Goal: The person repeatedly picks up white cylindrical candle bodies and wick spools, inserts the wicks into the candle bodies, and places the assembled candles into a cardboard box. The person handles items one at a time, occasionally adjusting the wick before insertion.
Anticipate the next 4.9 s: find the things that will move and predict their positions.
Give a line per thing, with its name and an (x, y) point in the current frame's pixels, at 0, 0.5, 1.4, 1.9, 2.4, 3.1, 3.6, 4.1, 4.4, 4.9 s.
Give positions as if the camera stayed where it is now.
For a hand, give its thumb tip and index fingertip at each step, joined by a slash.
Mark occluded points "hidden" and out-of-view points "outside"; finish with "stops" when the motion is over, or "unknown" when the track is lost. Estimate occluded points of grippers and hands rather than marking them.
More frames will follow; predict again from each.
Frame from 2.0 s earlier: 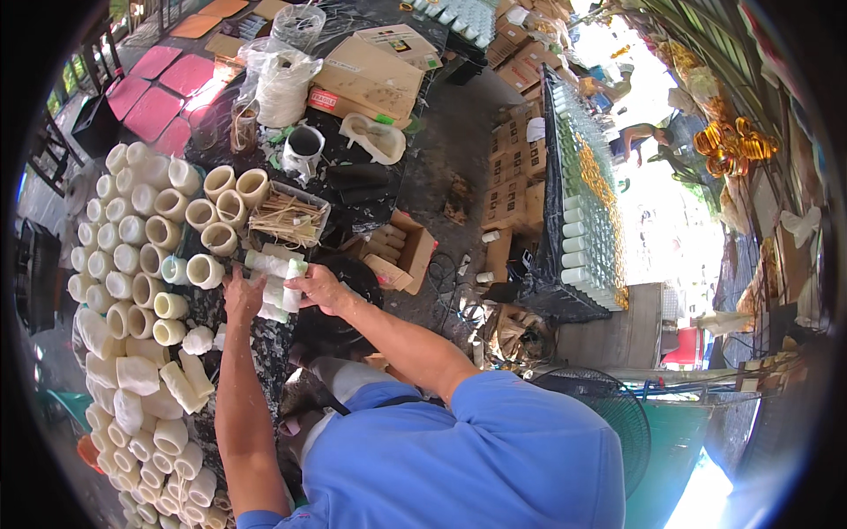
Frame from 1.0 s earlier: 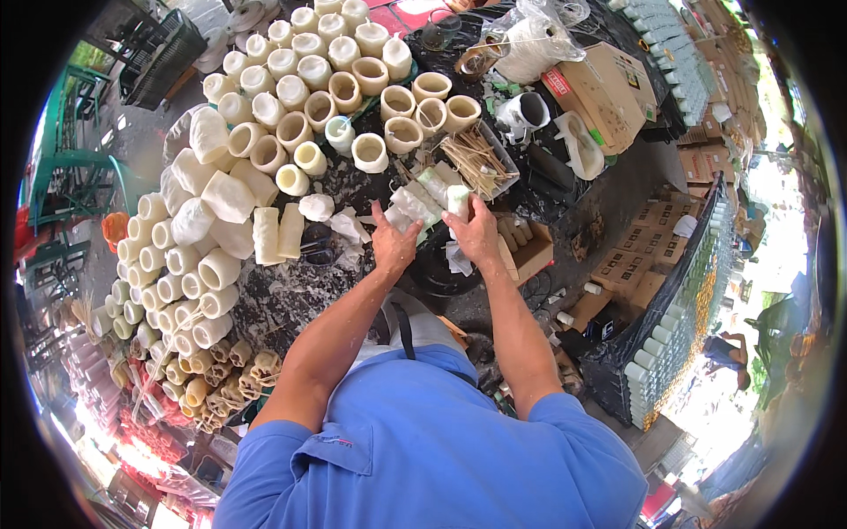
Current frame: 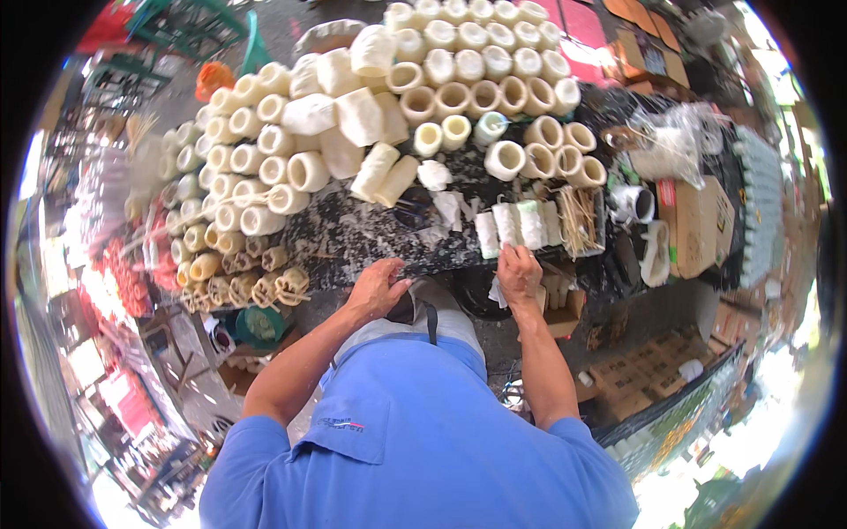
white filled candle mold with wick: hidden hidden hidden hidden hidden (268, 330) (276, 327) (286, 333) stops
pale green filled candle mold: hidden hidden hidden hidden hidden (259, 324) (276, 319) (264, 310) (257, 337) (260, 336)
left hand: (407, 283)/(400, 264) (305, 368)/(297, 367) (286, 379)/(287, 382) (276, 347)/(279, 346) (283, 337)/(288, 336) (267, 331)/(269, 318) (271, 328)/(275, 319) (281, 334)/(284, 324) (275, 345)/(276, 328) (280, 342)/(281, 327)
right hand: (502, 251)/(505, 244) (445, 237)/(439, 212) (287, 361)/(289, 346) (278, 325)/(273, 316) (283, 318)/(274, 307) (270, 337)/(264, 326) (269, 325)/(281, 313) (267, 317)/(263, 303) (259, 343)/(254, 328) (268, 343)/(252, 328)

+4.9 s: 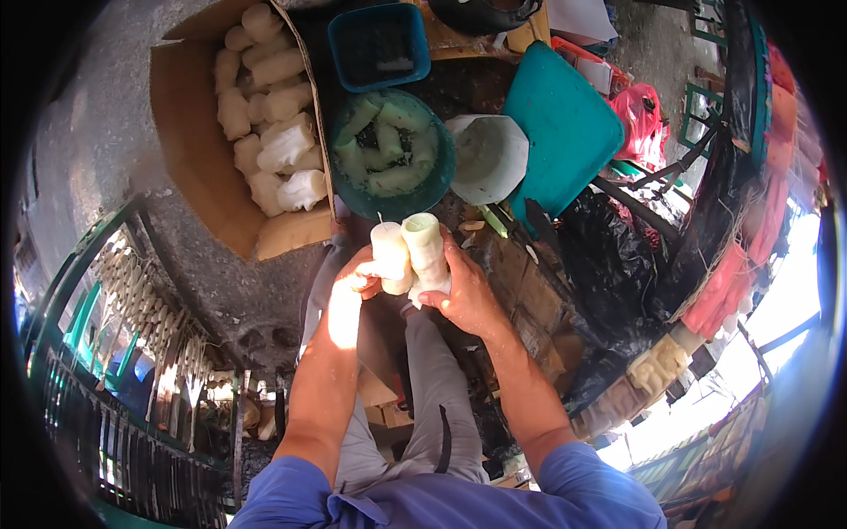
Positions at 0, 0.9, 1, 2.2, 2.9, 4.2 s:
white filled candle mold with wick: (392, 257) (385, 277) (385, 277) (387, 208) (388, 366) (562, 407)
pale green filled candle mold: (426, 254) (424, 277) (425, 278) (428, 206) (464, 387) (571, 443)
white flexible candle mold: hidden hidden hidden (459, 210) (477, 387) (550, 438)
left hand: (390, 267)/(408, 246) (371, 298)/(385, 254) (372, 298)/(387, 254) (403, 215)/(406, 195) (408, 375)/(402, 325) (553, 420)/(566, 395)
right hand: (422, 292)/(442, 222) (386, 155)/(401, 138) (388, 160)/(403, 141) (429, 230)/(432, 199) (465, 419)/(457, 351) (557, 437)/(558, 427)

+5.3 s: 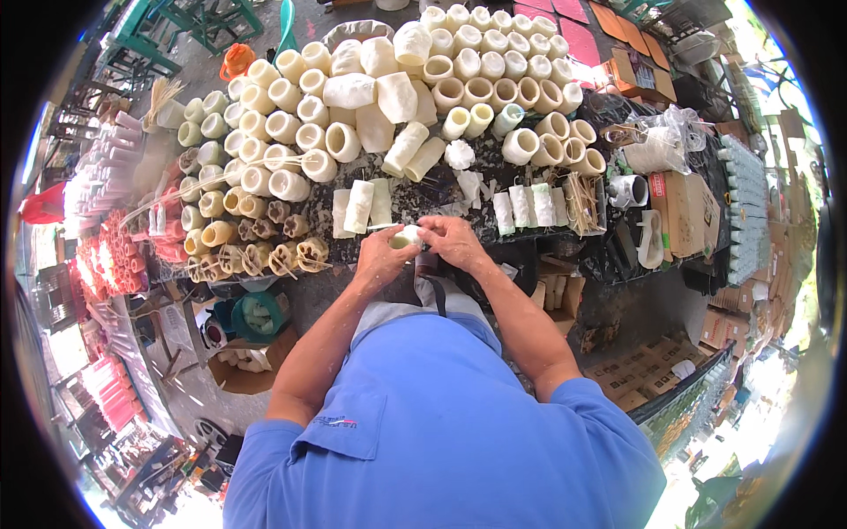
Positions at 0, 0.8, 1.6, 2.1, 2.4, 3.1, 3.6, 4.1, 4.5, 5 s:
white flexible candle mold: (405, 239) (410, 229) (405, 234) (407, 230) (409, 231) (409, 235) (408, 199) (406, 204) (407, 211) (400, 232)
white and pale green candle: hidden hidden hidden hidden hidden hidden (412, 224) (412, 241) (415, 247) (401, 260)
left hand: (417, 249)/(399, 228) (408, 239)/(399, 225) (403, 242)/(398, 232) (400, 239)/(399, 230) (395, 238)/(392, 234) (392, 242)/(399, 229) (392, 208)/(396, 185) (375, 188)/(393, 193) (372, 183)/(389, 194) (364, 221)/(394, 212)
right hand: (423, 229)/(423, 221) (420, 228)/(418, 228) (415, 233)/(413, 234) (418, 229)/(416, 227) (424, 227)/(425, 225) (430, 235)/(425, 233) (426, 205)/(416, 186) (430, 196)/(414, 198) (428, 212)/(412, 196) (416, 207)/(417, 220)

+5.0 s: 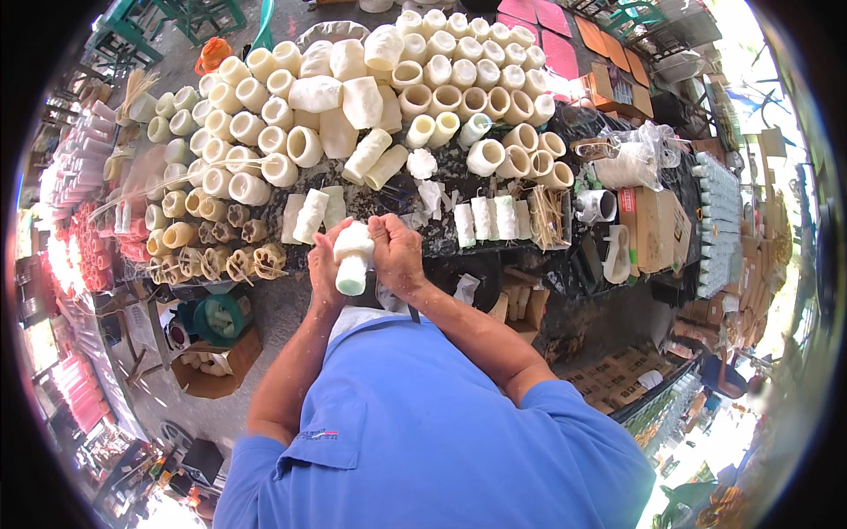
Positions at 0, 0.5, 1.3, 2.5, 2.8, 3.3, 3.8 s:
white flexible candle mold: (355, 242) (344, 229) (351, 214) (316, 227) (351, 232) (374, 233) (380, 232)
white and pale green candle: (352, 272) (348, 264) (360, 252) (524, 211) (523, 207) (522, 215) (522, 215)
left hand: (318, 231)/(351, 222) (324, 230)/(338, 219) (322, 192)/(338, 210) (295, 209)/(306, 206) (331, 231)/(343, 208) (365, 244)/(374, 209) (381, 234)/(372, 226)
right hand: (372, 217)/(373, 230) (358, 230)/(355, 223) (370, 208)/(360, 212) (504, 212)/(526, 194) (513, 207)/(531, 190) (383, 236)/(371, 218) (392, 243)/(384, 220)

